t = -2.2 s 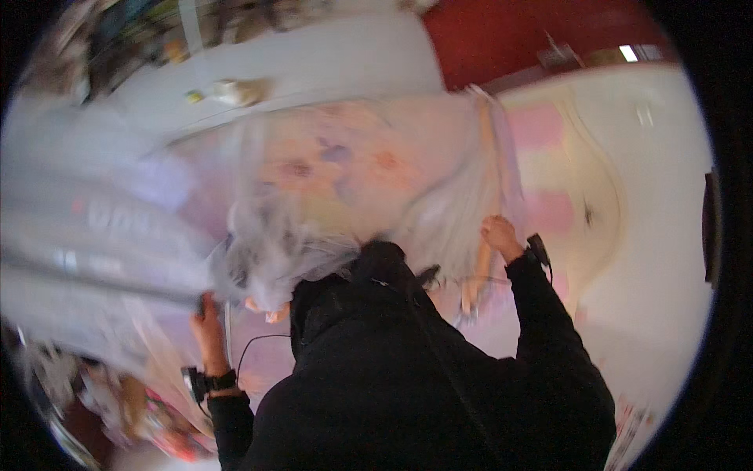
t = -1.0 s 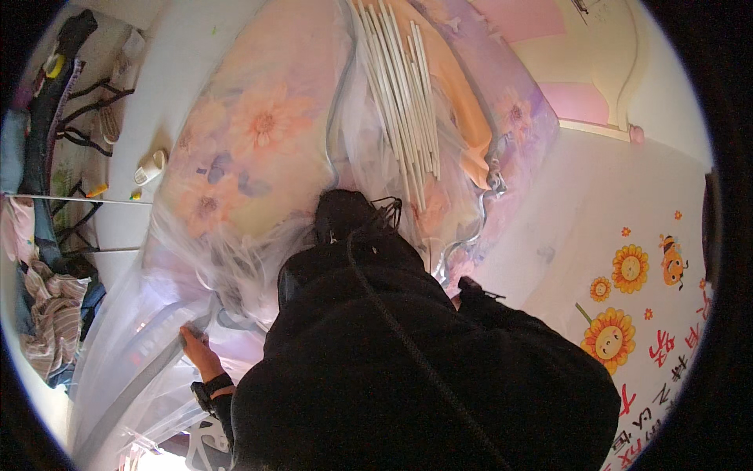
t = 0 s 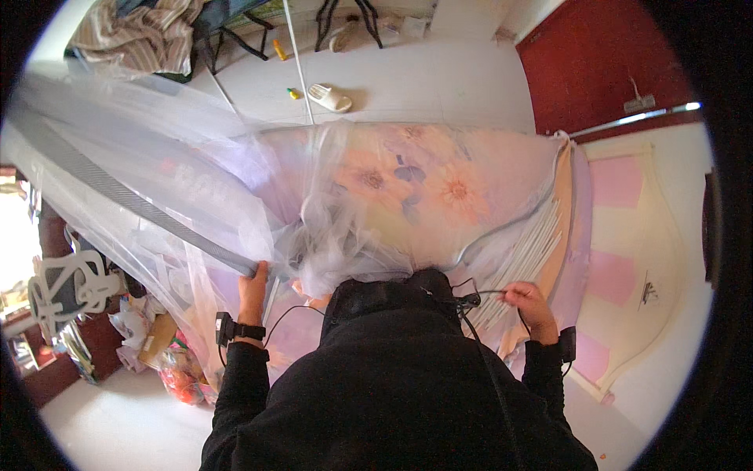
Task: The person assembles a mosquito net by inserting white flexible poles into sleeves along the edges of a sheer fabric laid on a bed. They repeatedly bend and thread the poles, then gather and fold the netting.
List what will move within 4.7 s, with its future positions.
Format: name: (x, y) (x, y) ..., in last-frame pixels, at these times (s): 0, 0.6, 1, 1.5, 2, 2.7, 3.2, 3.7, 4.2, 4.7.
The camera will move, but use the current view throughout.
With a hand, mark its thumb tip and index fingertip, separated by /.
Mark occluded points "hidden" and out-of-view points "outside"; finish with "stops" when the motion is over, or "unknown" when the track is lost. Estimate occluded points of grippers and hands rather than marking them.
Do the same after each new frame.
sheer white mosquito net: (224, 218) (196, 203) (206, 202) (236, 184) (227, 163) (59, 116) (102, 112) (121, 131) (140, 120) (161, 180)
white net support pole with gray sleeve: hidden hidden hidden hidden hidden hidden hidden hidden (27, 143) (87, 156)
left hand: (264, 264)/(265, 265) (258, 269)/(261, 270) (271, 280)/(271, 283) (123, 148)/(137, 131) (148, 196)/(144, 200) unknown
right hand: (507, 298)/(502, 302) (661, 95)/(649, 87) (490, 33)/(489, 33) (450, 108)/(451, 110) (466, 65)/(468, 68) (354, 104)/(354, 108) (352, 88)/(353, 90) (342, 66)/(347, 69) (375, 84)/(380, 83) (379, 96)/(381, 95)

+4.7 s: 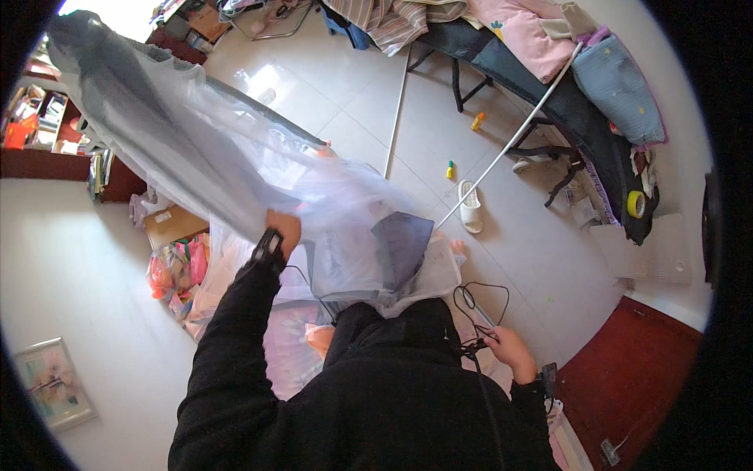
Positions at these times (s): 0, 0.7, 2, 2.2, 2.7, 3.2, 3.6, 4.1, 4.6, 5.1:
sheer white mosquito net: (277, 188) (238, 219) (333, 179) (287, 322) stops
long white flexible pole: (513, 140) (513, 140) (513, 140) (513, 140) (492, 143) (535, 285) (511, 351) (381, 406) (337, 396) (341, 398)
short white pole segment: hidden hidden hidden hidden hidden hidden hidden (306, 296) (274, 309) (279, 311)
left hand: (288, 227)/(287, 230) (204, 286)/(197, 280) (376, 230)/(386, 198) (356, 242)/(360, 209) (356, 237)/(358, 216) (357, 220)/(363, 201) (392, 263)/(405, 245) (351, 333)/(343, 327) (302, 319)/(296, 313) (293, 304)/(289, 302)
right hand: (485, 339)/(488, 333) (479, 318)/(483, 312) (467, 247)/(468, 246) (487, 183)/(496, 181) (512, 151)/(507, 156) (579, 299)/(558, 301) (528, 442)/(512, 435) (514, 444)/(501, 445) (535, 397)/(524, 395) (524, 384)/(516, 381)

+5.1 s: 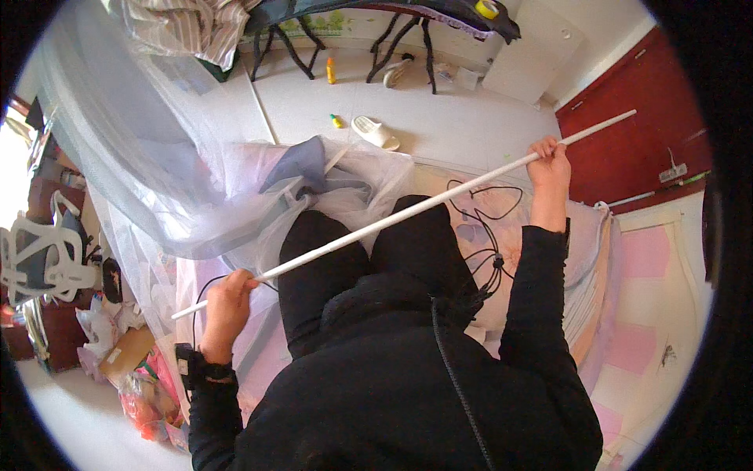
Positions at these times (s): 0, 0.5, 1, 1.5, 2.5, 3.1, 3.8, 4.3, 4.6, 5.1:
long white flexible pole: (412, 211) (440, 158) (455, 161) (510, 189) (495, 190) (402, 217) (556, 126) (481, 209) (580, 258) (543, 356)
short white pole segment: (233, 290) (290, 192) (295, 241) (283, 297) (294, 296) (309, 295) (119, 194) (355, 137) hidden hidden
left hand: (253, 284)/(246, 286) (290, 203)/(289, 202) (318, 230)/(321, 219) (314, 288)/(295, 294) (322, 292)/(303, 298) (323, 299)/(312, 296) (39, 201)/(57, 189) (323, 111)/(344, 109) (393, 176)/(400, 176) (318, 201)/(322, 207)
right hand: (563, 143)/(554, 142) (443, 150)/(440, 145) (358, 204)/(354, 195) (544, 126)/(529, 134) (525, 130)/(511, 127) (516, 135)/(509, 129) (432, 139)/(428, 111) (420, 211)/(406, 165) (531, 246)/(537, 245) (537, 380)/(552, 381)

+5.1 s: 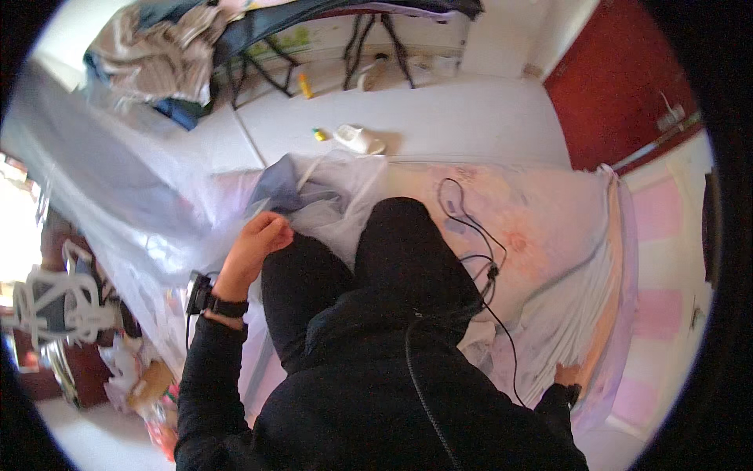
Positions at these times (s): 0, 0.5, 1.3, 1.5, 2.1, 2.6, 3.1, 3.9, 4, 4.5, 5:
sheer white mosquito net: (194, 212) (192, 211) (223, 193) (220, 177) (225, 198) (221, 196) (225, 191) (224, 190) (221, 193) (210, 182) (221, 182)
white net support pole with gray sleeve: hidden hidden hidden hidden (113, 161) (110, 171) (116, 200) (86, 202) (84, 196) (87, 189) (137, 192)
left hand: (278, 220)/(284, 225) (258, 215)/(258, 216) (238, 186)/(235, 188) (220, 185)/(220, 185) (219, 235)/(219, 235) (190, 184)/(188, 187) (194, 188)/(189, 193) (186, 195)/(181, 205) (187, 199)/(182, 208) (189, 192)/(185, 197) (191, 196)/(189, 204)
right hand: (559, 367)/(576, 365) (477, 205)/(483, 194) (353, 177)/(355, 172) (340, 206)/(332, 207) (332, 181)/(337, 182) (311, 178)/(320, 180) (284, 182)/(293, 183) (293, 186)/(303, 186) (295, 187)/(305, 186) stops

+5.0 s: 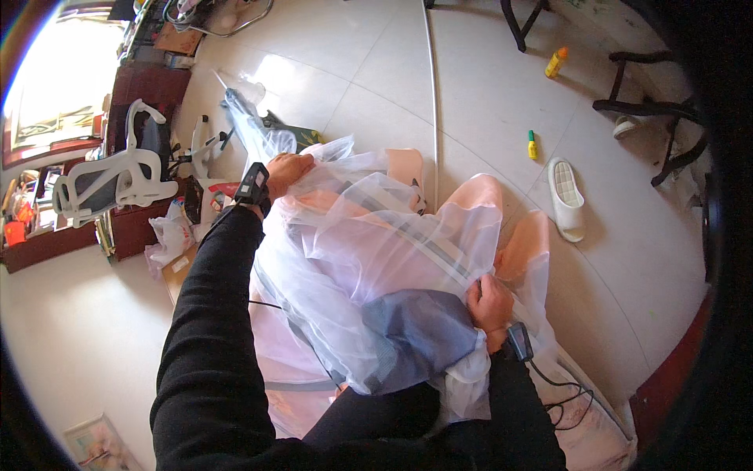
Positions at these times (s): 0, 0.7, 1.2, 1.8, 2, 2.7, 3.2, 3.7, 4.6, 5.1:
sheer white mosquito net: (359, 259) (364, 255) (380, 248) (380, 254) (375, 250) (384, 247) (389, 245) (360, 252) (391, 245) (406, 252)
left hand: (307, 162)/(300, 170) (305, 205)/(293, 182) (308, 152)/(302, 142) (260, 136)/(260, 134) (287, 153)/(291, 149) (304, 167)/(293, 159) (321, 144)/(320, 136) (318, 304)/(316, 299) (300, 169)/(311, 162) (292, 154)/(300, 158)
right hand: (473, 283)/(482, 288) (474, 276)/(482, 276) (480, 290)/(486, 281) (483, 287)/(487, 277) (486, 280)/(488, 278) (482, 275)/(491, 276) (474, 296)/(485, 282) (477, 286)/(488, 276) (471, 321)/(476, 320) (507, 351)/(514, 350)

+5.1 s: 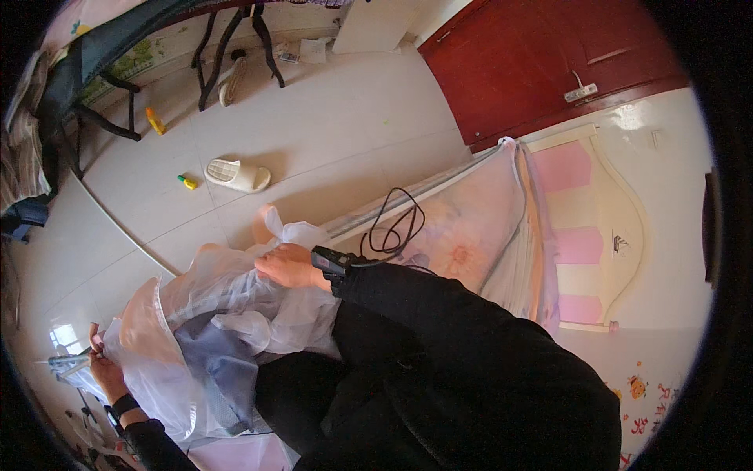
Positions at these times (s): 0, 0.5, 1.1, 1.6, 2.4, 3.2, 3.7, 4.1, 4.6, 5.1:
left hand: (89, 352)/(94, 349) (99, 348)/(98, 337) (318, 313)/(306, 260) (316, 318)/(306, 279) (307, 361)/(293, 367) (463, 212)/(443, 203) (302, 265)/(280, 266) (154, 253)/(155, 257) (129, 339)/(139, 347) (101, 323)/(108, 323)
right hand: (268, 277)/(272, 271) (310, 253)/(308, 246) (372, 269)/(405, 226) (386, 262)/(395, 237) (423, 199)/(456, 207) (416, 200)/(459, 201) (422, 204)/(448, 210) (475, 255)/(475, 258) (505, 90)/(498, 106) outside

